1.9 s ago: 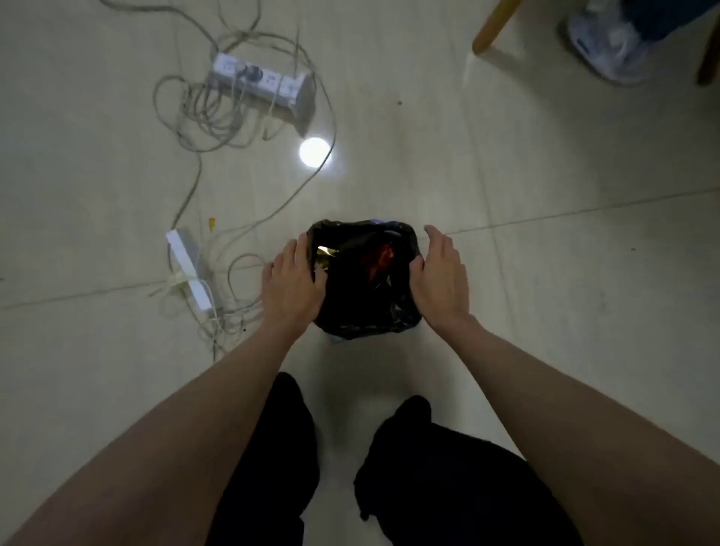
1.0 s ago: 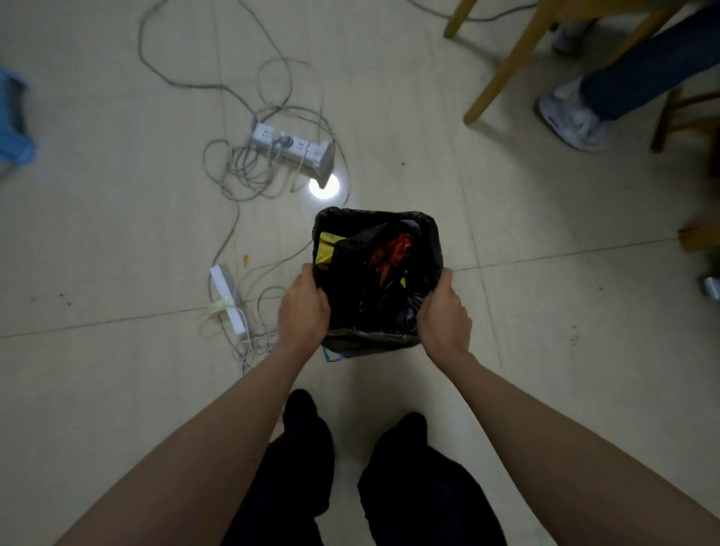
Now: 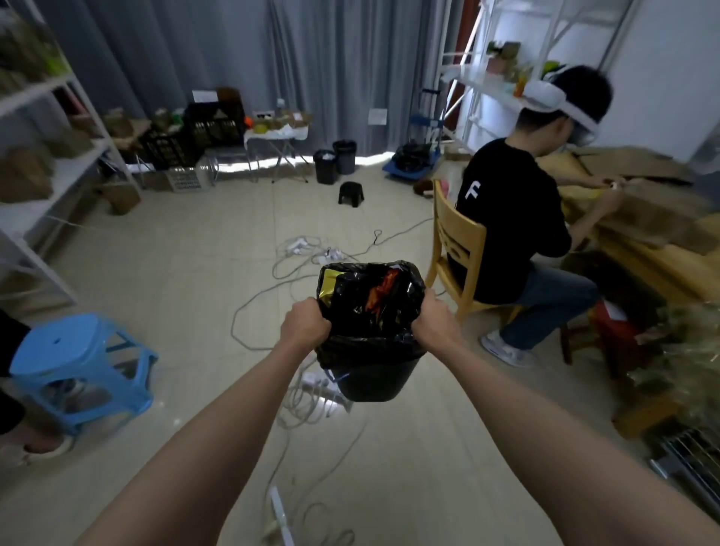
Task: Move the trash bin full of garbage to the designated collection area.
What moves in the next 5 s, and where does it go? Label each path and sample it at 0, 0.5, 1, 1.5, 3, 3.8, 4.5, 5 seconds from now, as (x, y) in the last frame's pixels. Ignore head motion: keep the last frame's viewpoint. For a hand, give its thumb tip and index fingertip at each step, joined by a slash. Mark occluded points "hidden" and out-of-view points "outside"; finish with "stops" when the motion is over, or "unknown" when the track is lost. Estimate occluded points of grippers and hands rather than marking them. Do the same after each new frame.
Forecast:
black rectangular trash bin: (371, 343) (378, 262) (393, 183) (365, 148) (382, 96) (385, 90) (372, 101) (368, 130)
black garbage bag with blue drawstring: (371, 308) (379, 218) (393, 146) (363, 117) (382, 77) (386, 75) (373, 87) (368, 118)
left hand: (317, 322)/(316, 317) (329, 229)/(330, 228) (355, 159)/(360, 156) (334, 127)/(336, 125) (365, 79)/(365, 79) (373, 75)/(373, 76) (362, 87)/(362, 87) (357, 118)/(358, 118)
right hand: (425, 321)/(424, 299) (429, 225)/(427, 209) (431, 151)/(427, 141) (392, 122)/(389, 115) (398, 78)/(399, 73) (397, 77)/(398, 75) (382, 88)/(384, 88) (376, 119)/(379, 119)

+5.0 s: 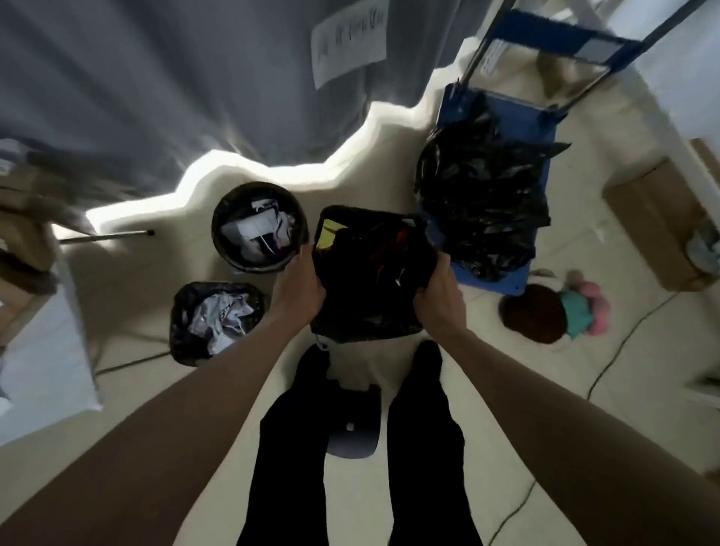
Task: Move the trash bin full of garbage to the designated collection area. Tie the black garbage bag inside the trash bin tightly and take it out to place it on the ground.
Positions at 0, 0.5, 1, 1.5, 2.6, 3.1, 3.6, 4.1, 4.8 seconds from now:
black rectangular trash bin: (371, 276) (353, 278) (352, 278) (345, 306) (352, 293) (360, 309) stops
black garbage bag with blue drawstring: (372, 267) (354, 271) (355, 265) (348, 269) (352, 259) stops
left hand: (315, 278)/(313, 251) (321, 281)/(318, 265) (325, 272)/(324, 261) (318, 277)/(315, 264) (321, 263)/(317, 252) (325, 259)/(315, 251) (312, 274)/(312, 268) (321, 244)/(317, 230) (329, 229)/(336, 226)
right hand: (427, 287)/(435, 259) (388, 285)/(389, 264) (382, 276)/(386, 260) (375, 273)/(378, 260) (377, 263)/(380, 253) (384, 261)/(393, 255) (387, 272)/(387, 275) (393, 246)/(404, 243) (390, 235)/(390, 239)

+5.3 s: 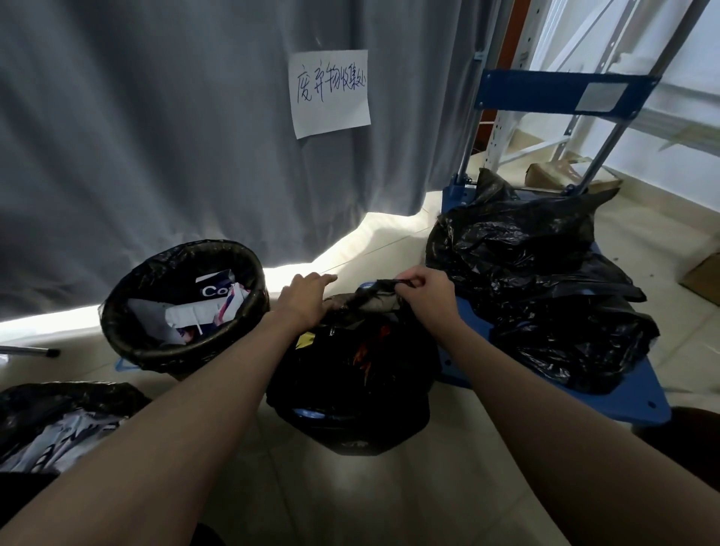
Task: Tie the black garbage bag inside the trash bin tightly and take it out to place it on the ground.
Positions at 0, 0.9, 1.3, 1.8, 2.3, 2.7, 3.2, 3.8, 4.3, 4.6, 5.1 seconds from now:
black garbage bag with blue drawstring: (356, 358) (359, 365) (360, 361) (361, 363) (362, 369) (355, 366) (353, 371) (364, 373) (354, 357) (358, 360) (372, 368)
left hand: (338, 299)/(335, 274) (326, 301)/(324, 290) (302, 318)/(299, 301) (270, 296)/(280, 284) (282, 343)/(262, 317) (285, 328)/(286, 315) (310, 439)/(317, 415) (334, 347)/(329, 336) (281, 317)/(270, 297) (268, 295)/(268, 285) (392, 305)/(390, 281)
right hand: (400, 286)/(396, 283) (434, 304)/(422, 291) (413, 310)/(430, 307) (450, 318)/(453, 311) (429, 365)/(452, 337) (447, 333)/(451, 301) (436, 331)/(431, 304) (411, 349)/(442, 306) (422, 309)/(416, 306) (423, 299)/(417, 297) (414, 301)/(414, 313)

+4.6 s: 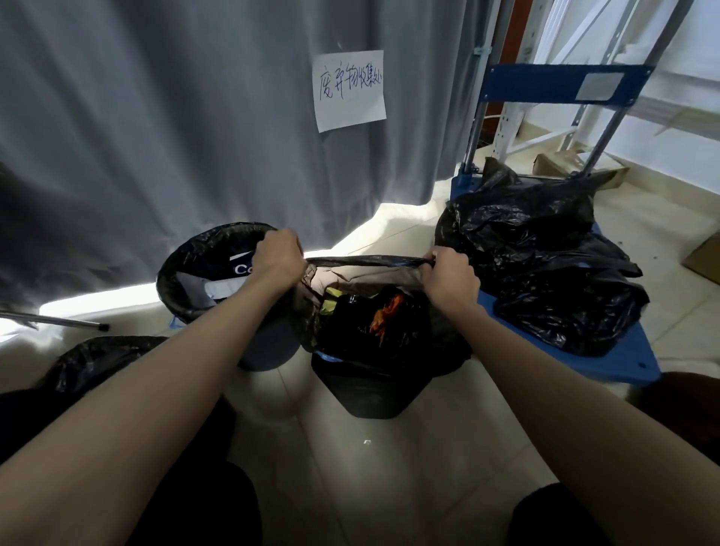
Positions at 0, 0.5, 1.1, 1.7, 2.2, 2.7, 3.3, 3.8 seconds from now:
left hand: (298, 262)/(298, 254) (403, 267)/(402, 247) (397, 241)/(394, 244) (402, 219)/(402, 222) (405, 220)/(405, 222) (378, 263)/(376, 262) (343, 274)/(347, 273) (395, 255)/(386, 253)
right hand: (430, 263)/(425, 262) (423, 265)/(422, 276) (406, 275)/(417, 280) (404, 281)/(411, 282) (388, 258)/(387, 252) (397, 254)/(407, 258) (409, 243)/(414, 251) (381, 242)/(392, 226)

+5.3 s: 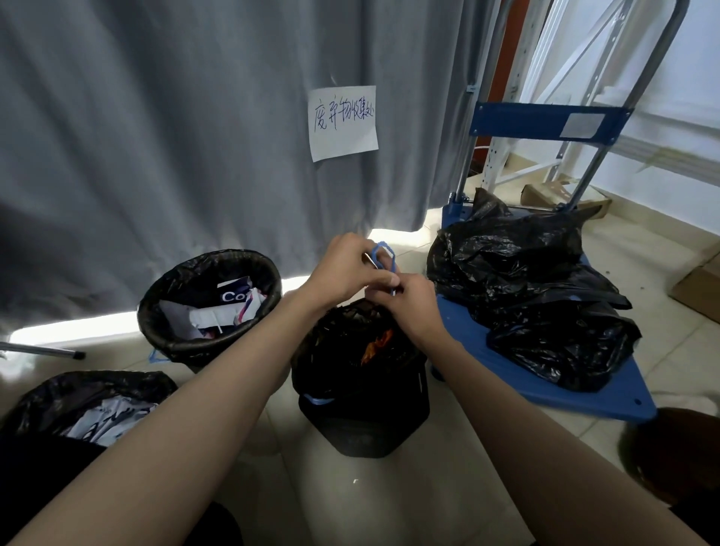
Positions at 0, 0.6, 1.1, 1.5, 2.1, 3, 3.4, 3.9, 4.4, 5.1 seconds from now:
black garbage bag with blue drawstring: (359, 349) (359, 352) (357, 353) (358, 381) (360, 378) (364, 369) (370, 366) (362, 371) (363, 365) (361, 360)
left hand: (396, 285)/(395, 276) (344, 310)/(344, 311) (349, 318)/(343, 308) (320, 415)/(319, 394) (346, 329)/(345, 325) (342, 337)/(344, 315) (347, 351)/(345, 346) (366, 336)/(353, 325) (356, 289)/(354, 287) (359, 278)/(357, 273)
right hand: (369, 293)/(373, 297) (385, 299)/(384, 302) (383, 312)/(390, 302) (353, 367)/(376, 373) (375, 376)/(382, 377) (363, 324)/(363, 324) (380, 318)/(381, 318) (394, 314)/(392, 316) (400, 286)/(383, 302) (350, 292)/(330, 297)

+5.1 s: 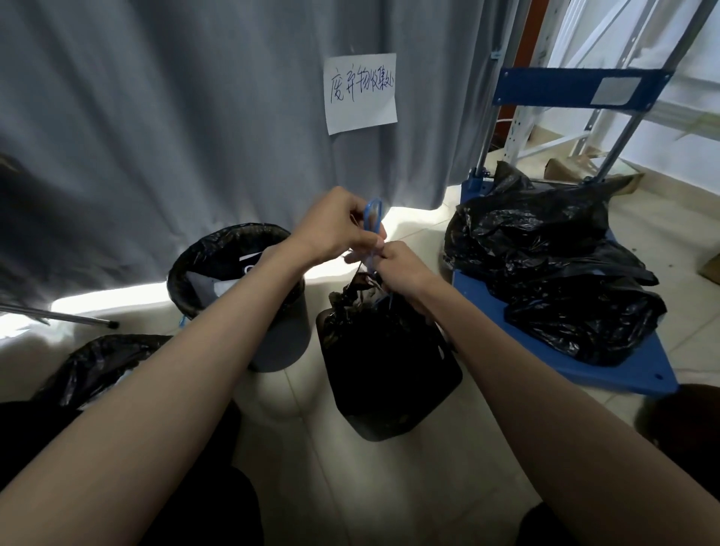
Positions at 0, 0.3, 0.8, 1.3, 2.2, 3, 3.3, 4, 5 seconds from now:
black garbage bag with blue drawstring: (381, 325) (381, 327) (383, 329) (390, 326) (399, 323) stops
left hand: (380, 246)/(378, 240) (378, 245)/(370, 241) (359, 270)/(360, 264) (395, 276)/(394, 247) (421, 282)/(410, 258) (396, 270)/(394, 235) (390, 259)/(391, 253) (420, 283)/(414, 262) (412, 268)/(413, 266)
right hand: (370, 260)/(350, 265) (362, 258)/(364, 281) (395, 258)/(384, 263) (395, 255)/(390, 257) (412, 258)/(411, 265) (416, 261)/(413, 264) (415, 258)/(410, 260) (413, 262)/(420, 262) (418, 265)/(419, 264)

